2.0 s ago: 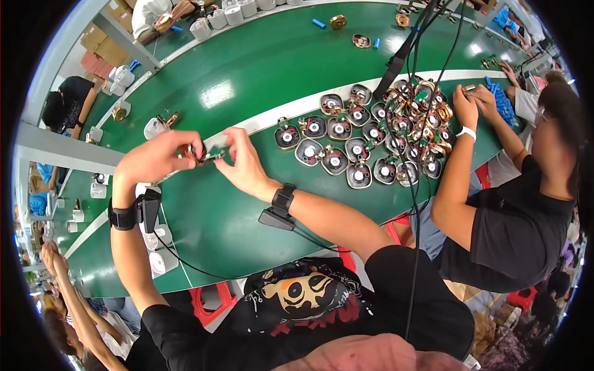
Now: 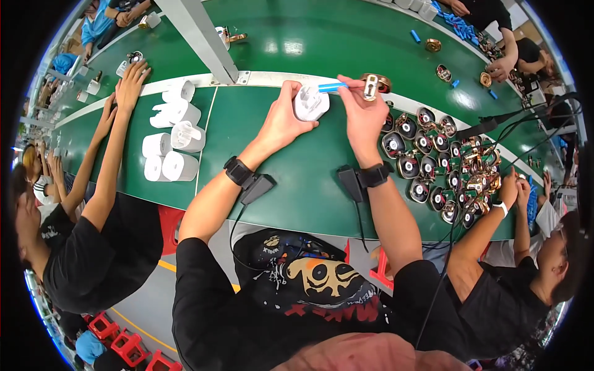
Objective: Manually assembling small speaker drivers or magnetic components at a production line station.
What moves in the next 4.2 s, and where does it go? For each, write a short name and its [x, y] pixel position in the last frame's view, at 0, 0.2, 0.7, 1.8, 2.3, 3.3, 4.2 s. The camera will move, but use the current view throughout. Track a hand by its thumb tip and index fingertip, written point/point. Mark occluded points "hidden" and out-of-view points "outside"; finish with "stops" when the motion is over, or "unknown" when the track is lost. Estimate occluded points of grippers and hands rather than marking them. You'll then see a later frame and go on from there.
gold speaker assembly with wired blue battery: [373, 85] [360, 92] [345, 95] [330, 90] [312, 54] [286, 32] [302, 32]
white plastic housing: [311, 102] [307, 103] [311, 108] [315, 114] [298, 52] [271, 45] [269, 43]
gold speaker assembly with wired blue battery: [444, 72] [444, 72] [444, 72] [444, 72] [444, 72] [392, 57] [329, 88]
left hand: [316, 123]/[301, 92] [315, 122]/[297, 92] [319, 129]/[302, 97] [333, 131]/[324, 93] [311, 68]/[295, 42] [286, 63]/[253, 39] [280, 63]/[247, 41]
right hand: [340, 88]/[344, 82] [338, 96]/[342, 86] [330, 102]/[336, 92] [338, 101]/[325, 94] [325, 102]/[322, 88] [412, 72]/[415, 70] [315, 107]/[312, 103]

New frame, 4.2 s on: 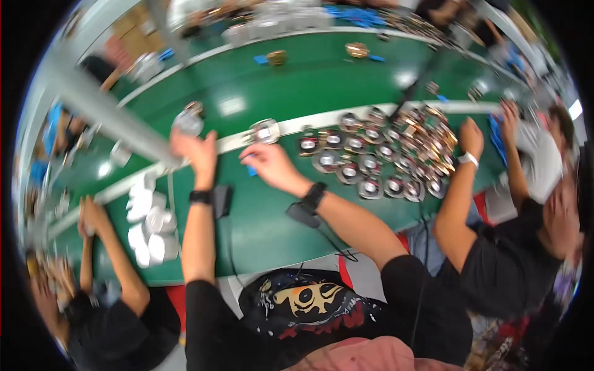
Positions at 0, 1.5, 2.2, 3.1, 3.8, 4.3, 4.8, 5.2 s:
white plastic housing: [187, 124] [140, 148] stops
gold speaker assembly with wired blue battery: [265, 132] [282, 121] [280, 121] [277, 121] [280, 121] [279, 122] [276, 121] [274, 123]
gold speaker assembly with wired blue battery: [277, 58] [255, 66] [239, 150] [247, 175] [241, 179] [238, 187] [201, 173] [191, 172]
left hand: [208, 133]/[175, 127] [254, 71]/[250, 65] [217, 160]/[216, 155] [231, 177]/[232, 173] [246, 181]/[240, 161] [250, 186]/[247, 168] [201, 171]/[192, 162] [199, 169]/[183, 159]
right hand: [243, 160]/[240, 158] [258, 141]/[257, 136] [254, 142]/[254, 138] [255, 143]/[255, 138] [263, 142]/[261, 139] [267, 142]/[264, 140] [265, 142]/[263, 140] [261, 146]/[259, 143]

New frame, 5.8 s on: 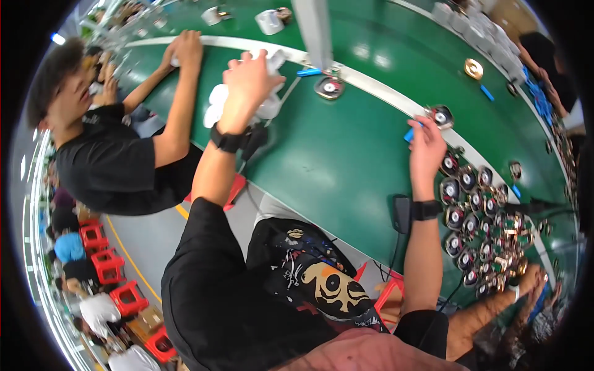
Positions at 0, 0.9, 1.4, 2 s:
gold speaker assembly with wired blue battery: [440, 117] [466, 135] [466, 132] [454, 135]
white plastic housing: [260, 82] [403, 120] [405, 141] [403, 142]
left hand: [282, 81]/[270, 55] [393, 138]/[405, 105] [390, 154]/[413, 127] [388, 156]/[413, 127]
right hand: [416, 123]/[414, 118] [439, 127]/[437, 118] [429, 130]/[431, 115] [420, 133]/[416, 119]

